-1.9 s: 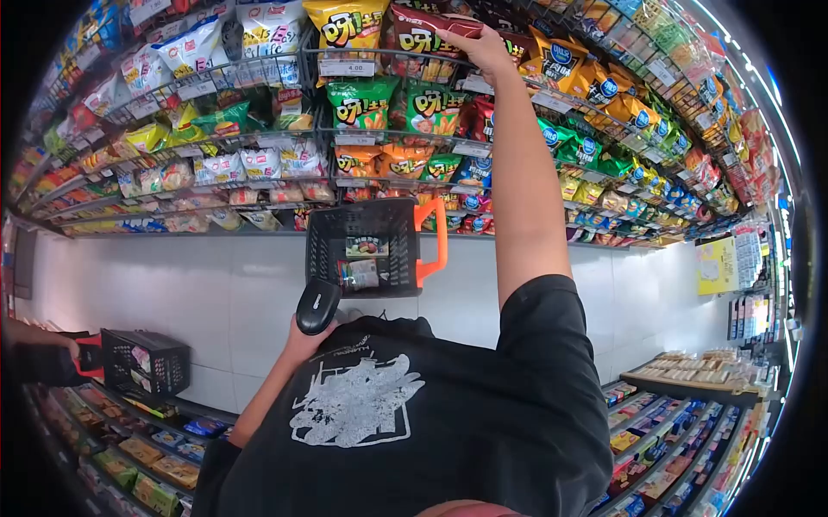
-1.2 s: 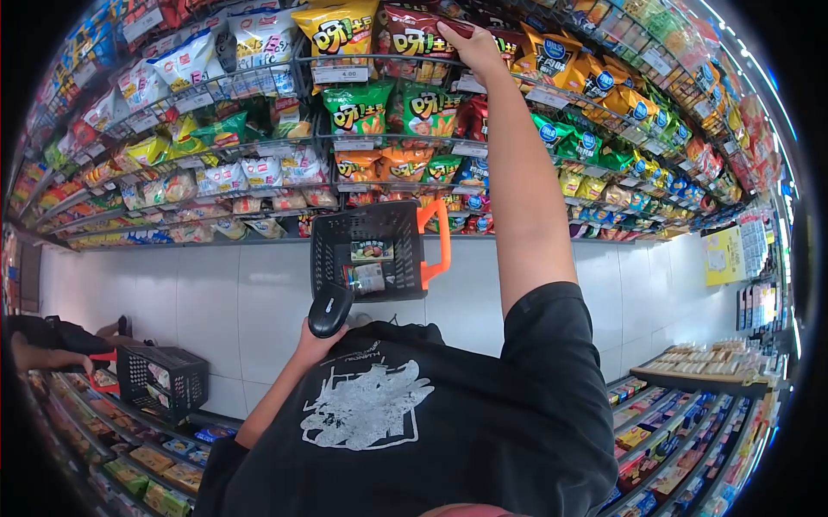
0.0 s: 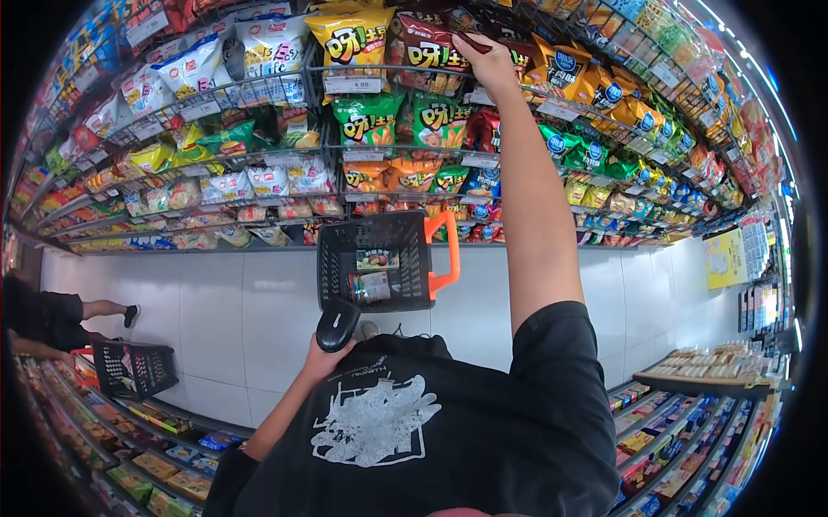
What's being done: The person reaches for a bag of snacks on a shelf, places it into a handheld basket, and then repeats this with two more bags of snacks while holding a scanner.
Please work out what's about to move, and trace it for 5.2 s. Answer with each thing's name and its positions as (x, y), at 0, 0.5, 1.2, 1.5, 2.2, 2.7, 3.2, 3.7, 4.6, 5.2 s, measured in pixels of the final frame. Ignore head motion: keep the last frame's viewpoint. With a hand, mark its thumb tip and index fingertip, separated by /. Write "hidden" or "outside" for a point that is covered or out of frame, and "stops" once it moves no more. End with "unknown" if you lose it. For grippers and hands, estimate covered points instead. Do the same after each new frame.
dark red snack bag: (431, 52) (433, 54) (436, 54) (436, 55) (441, 56) stops
black barcode scanner: (338, 324) (339, 324) (343, 323) (343, 323) (341, 319) (336, 322) (330, 324) (324, 316) (315, 305) (312, 317)
left hand: (354, 344)/(349, 337) (355, 344)/(350, 337) (360, 342)/(356, 332) (358, 341)/(354, 331) (357, 337)/(351, 334) (354, 338)/(348, 333) (348, 340)/(342, 338) (343, 332)/(337, 330) (333, 322)/(329, 319) (331, 334)/(326, 334)
right hand: (454, 42)/(458, 37) (452, 40)/(453, 37) (455, 47)/(458, 40) (456, 44)/(459, 38) (494, 32)/(490, 34) (505, 39)/(499, 59) (393, 162)/(399, 136) (377, 164)/(394, 144) (381, 151)/(396, 146) (383, 147)/(396, 145)

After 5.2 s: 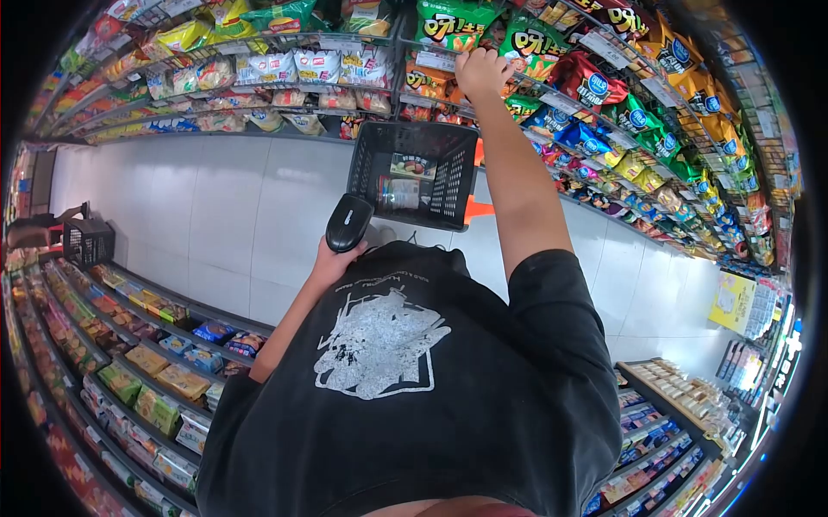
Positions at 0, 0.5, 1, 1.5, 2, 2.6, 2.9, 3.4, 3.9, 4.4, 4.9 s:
black barcode scanner: (347, 222) (347, 237) (336, 240) (330, 218) (302, 198) (310, 200) (301, 185) (297, 180) (322, 181) (387, 191) (457, 238)
left hand: (364, 244)/(358, 243) (364, 258)/(359, 255) (353, 260)/(349, 260) (343, 241)/(343, 233) (318, 219)/(315, 217) (316, 223)/(317, 216) (308, 209)/(309, 201) (305, 201)/(304, 198) (329, 207)/(329, 199) (402, 218)/(398, 209) (468, 263)/(461, 243)
right hand: (465, 55)/(478, 57) (465, 57)/(475, 54) (463, 51)/(474, 53) (462, 48)/(469, 50) (467, 48)/(475, 55) (464, 53)/(472, 63) (467, 49)/(472, 57) (468, 52)/(472, 54) (456, 80)/(476, 51) (479, 132)/(498, 105) (507, 178)/(507, 180)

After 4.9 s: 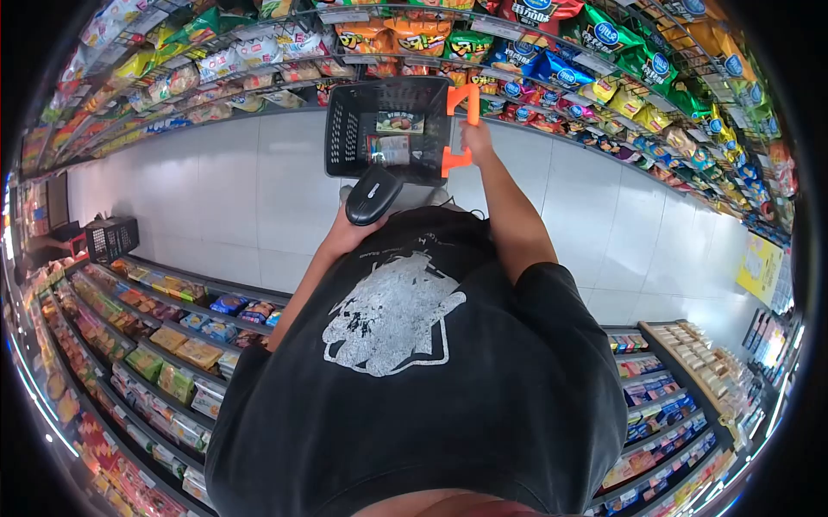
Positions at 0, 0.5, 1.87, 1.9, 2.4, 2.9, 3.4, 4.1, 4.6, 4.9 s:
black barcode scanner: (373, 195) (371, 196) (456, 182) (465, 185) (504, 210) (470, 177) (308, 92) (256, 243) (352, 275) (435, 247)
black shopping basket with orange handle: (389, 131) (459, 141) (490, 145) (491, 146) (555, 164) (584, 172) (592, 162) (615, 163) (648, 181) (648, 181)
left hand: (385, 220)/(380, 200) (385, 224)/(383, 210) (464, 209)/(459, 193) (475, 211)/(469, 193) (522, 231)/(515, 227) (491, 193)/(488, 193) (342, 93)/(339, 91) (251, 263)/(257, 264) (361, 261)/(357, 260) (445, 234)/(443, 234)
right hand: (460, 122)/(461, 124) (552, 144)/(551, 151) (576, 168)/(574, 172) (576, 168)/(574, 172) (623, 180)/(618, 182) (641, 194)/(638, 196) (642, 195)/(640, 198) (646, 202)/(645, 203) (633, 264)/(626, 267) (669, 246)/(666, 250)

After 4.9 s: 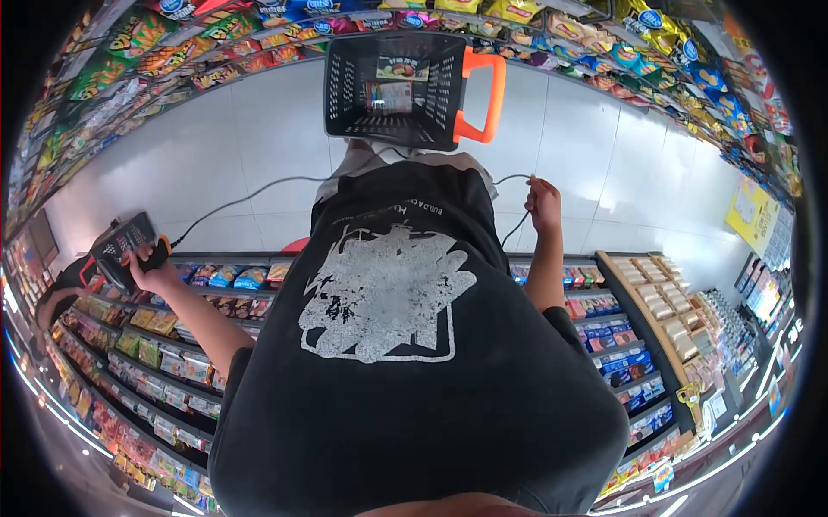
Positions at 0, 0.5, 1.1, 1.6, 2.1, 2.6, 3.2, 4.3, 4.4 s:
black barcode scanner: (123, 268) (146, 229) (232, 142) (280, 110) (335, 128) (351, 136) (390, 145) (368, 146) (368, 143)
left hand: (132, 254)/(131, 255) (162, 210)/(159, 211) (259, 153)/(270, 136) (319, 134)/(324, 125) (365, 171)/(362, 151) (379, 182)/(381, 162) (414, 194)/(413, 171) (334, 171)/(333, 167) (331, 166)/(330, 162)
right hand: (533, 178)/(528, 183) (507, 162)/(497, 166) (497, 166)/(489, 177) (466, 157)/(470, 154) (411, 237)/(416, 240) outside (541, 436)/(517, 429) (364, 183)/(365, 136) (359, 180)/(365, 135)

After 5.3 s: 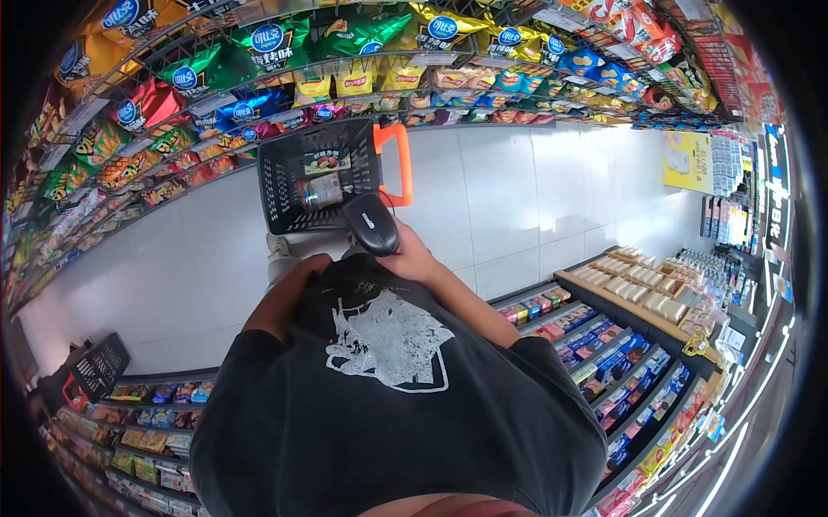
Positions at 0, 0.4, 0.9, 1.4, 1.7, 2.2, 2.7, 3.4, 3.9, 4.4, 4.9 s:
black barcode scanner: (371, 224) (357, 224) (312, 230) (339, 222) (396, 215) (397, 191) (325, 201) (174, 210) (212, 209) (221, 236) (227, 249)
right hand: (377, 255)/(367, 212) (358, 255)/(354, 213) (312, 260)/(307, 229) (337, 253)/(334, 221) (394, 245)/(392, 217) (377, 214)/(387, 197) (304, 233)/(318, 188) outside outside outside outside

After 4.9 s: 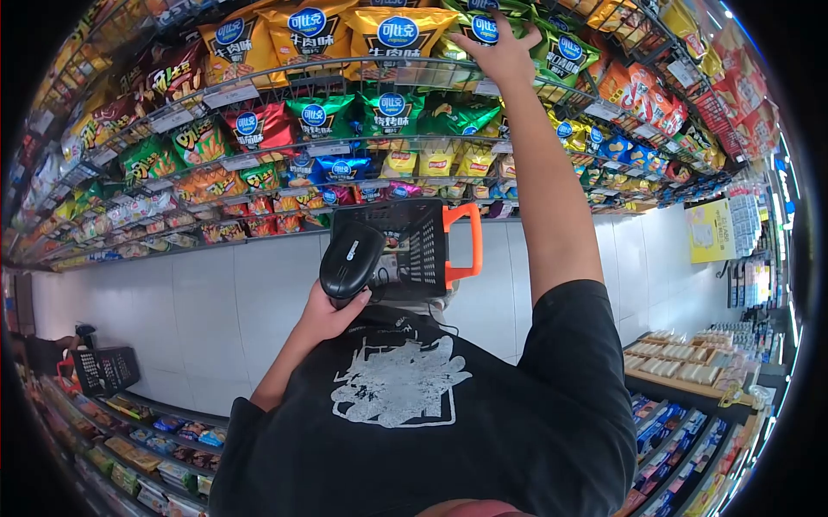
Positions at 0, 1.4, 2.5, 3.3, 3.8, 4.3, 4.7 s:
black barcode scanner: (351, 260) (339, 256) (332, 253) (328, 251) stops
right hand: (451, 41)/(497, 8) (456, 40)/(504, 22) (448, 43)/(512, 23) (452, 44)/(517, 25) stops

